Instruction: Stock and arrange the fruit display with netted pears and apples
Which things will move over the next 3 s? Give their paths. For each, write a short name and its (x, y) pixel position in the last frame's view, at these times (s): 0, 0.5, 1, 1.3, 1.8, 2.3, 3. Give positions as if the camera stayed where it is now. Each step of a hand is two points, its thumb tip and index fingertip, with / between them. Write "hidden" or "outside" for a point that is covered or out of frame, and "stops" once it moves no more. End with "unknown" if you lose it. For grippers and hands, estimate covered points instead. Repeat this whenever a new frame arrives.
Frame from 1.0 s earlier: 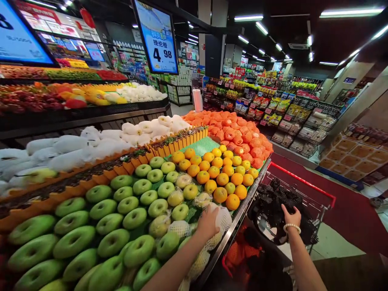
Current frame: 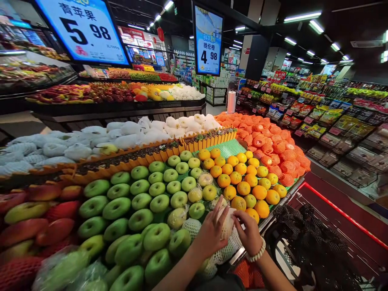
yellow-green pear: (226, 222) (225, 235) (220, 235) (208, 223) (203, 218) (198, 200) (181, 173)
white foam net: (227, 224) (225, 238) (216, 237) (180, 237) (165, 239) (99, 239) (108, 248)
left hand: (222, 231)/(228, 208) (212, 249)/(223, 236) (201, 243)/(202, 245) (155, 242)/(154, 241) (134, 249)/(135, 249) (73, 269)/(72, 275) (100, 270)/(105, 271)
right hand: (233, 220)/(228, 217) (221, 248)/(217, 231) (217, 249)/(218, 228) (210, 223)/(214, 217) (200, 219)/(196, 214) (190, 198)/(190, 200) (173, 176)/(181, 168)

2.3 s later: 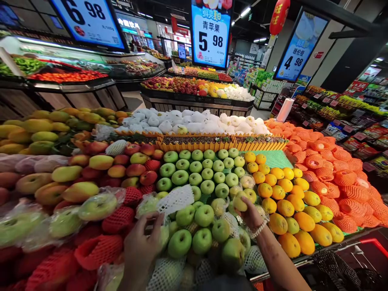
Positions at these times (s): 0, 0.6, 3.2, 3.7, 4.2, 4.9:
yellow-green pear: (241, 201) (227, 168) (229, 171) stops
white foam net: (176, 200) (179, 209) hidden hidden hidden hidden
yellow pear: hidden hidden (259, 216) (264, 224) (266, 234) (277, 246)
white foam net: hidden hidden (261, 216) (266, 225) (267, 235) (265, 244)
left hand: (164, 215)/(159, 217) (175, 225)/(173, 225) (262, 240)/(271, 236) (260, 234)/(266, 214) (265, 245)/(266, 220) (244, 241)/(264, 238)
right hand: (239, 197)/(237, 198) (223, 169)/(230, 164) unknown

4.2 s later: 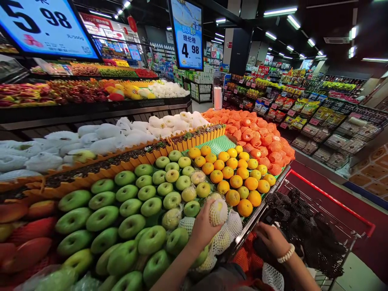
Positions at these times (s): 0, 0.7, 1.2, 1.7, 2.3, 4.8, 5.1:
yellow pear: (218, 212) (227, 216) (214, 203) (230, 198) (219, 210) (221, 214) (221, 214)
white foam net: (219, 212) (218, 221) (187, 213) (192, 206) (178, 205) hidden hidden
plastic-wrapped pear: hidden (212, 201) (214, 200) (216, 200) (203, 196) (213, 200) (213, 200)
left hand: (219, 222)/(215, 200) (199, 232)/(215, 217) (186, 218)/(188, 199) (213, 210)/(220, 194) (205, 205)/(204, 188) (177, 269)/(179, 259) (198, 257)/(200, 239)
right hand: (252, 229)/(250, 227) (221, 224)/(223, 208) (216, 216)/(214, 193) (231, 195)/(229, 189) (222, 218)/(217, 205) unknown

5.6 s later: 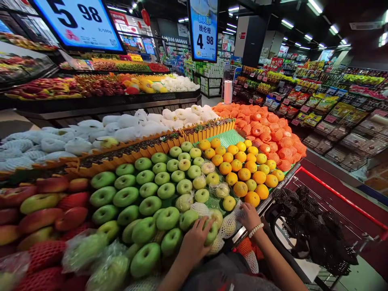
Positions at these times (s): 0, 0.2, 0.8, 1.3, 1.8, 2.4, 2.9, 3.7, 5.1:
large green apple: (209, 232) (210, 216) (214, 199) stops
pale pear in plastic wrap: (240, 212) (240, 212) (241, 213) (239, 213) (244, 213) (249, 209) (243, 209) hidden (241, 213)
white foam net: (240, 212) (240, 212) (241, 213) (239, 214) (243, 215) (200, 200) (225, 206) (206, 207) (156, 233)
yellow-green pear: hidden hidden hidden hidden hidden (229, 225) (234, 222) (225, 218) (229, 224)
left hand: (205, 242)/(214, 221) (212, 221)/(212, 202) (223, 206)/(220, 192) (236, 221)/(237, 210) unknown
right hand: (239, 218)/(238, 211) (241, 217)/(239, 216) (245, 227)/(239, 207) (245, 223)/(243, 207) (240, 224)/(245, 206) (245, 217)/(249, 202) (244, 220)/(235, 209) (233, 215)/(230, 213) (231, 234)/(229, 217)

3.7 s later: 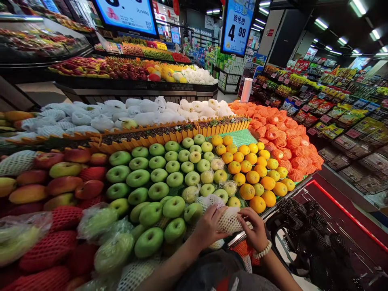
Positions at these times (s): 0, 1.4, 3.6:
white foam net: (212, 204) (163, 221) (184, 245)
pale yellow pear: hidden (212, 240) (225, 237)
left hand: (230, 234)/(227, 208) (151, 226)/(151, 221) (184, 251)/(199, 237)
right hand: (239, 219)/(236, 215) (232, 236)/(232, 218) (217, 253)/(220, 226)

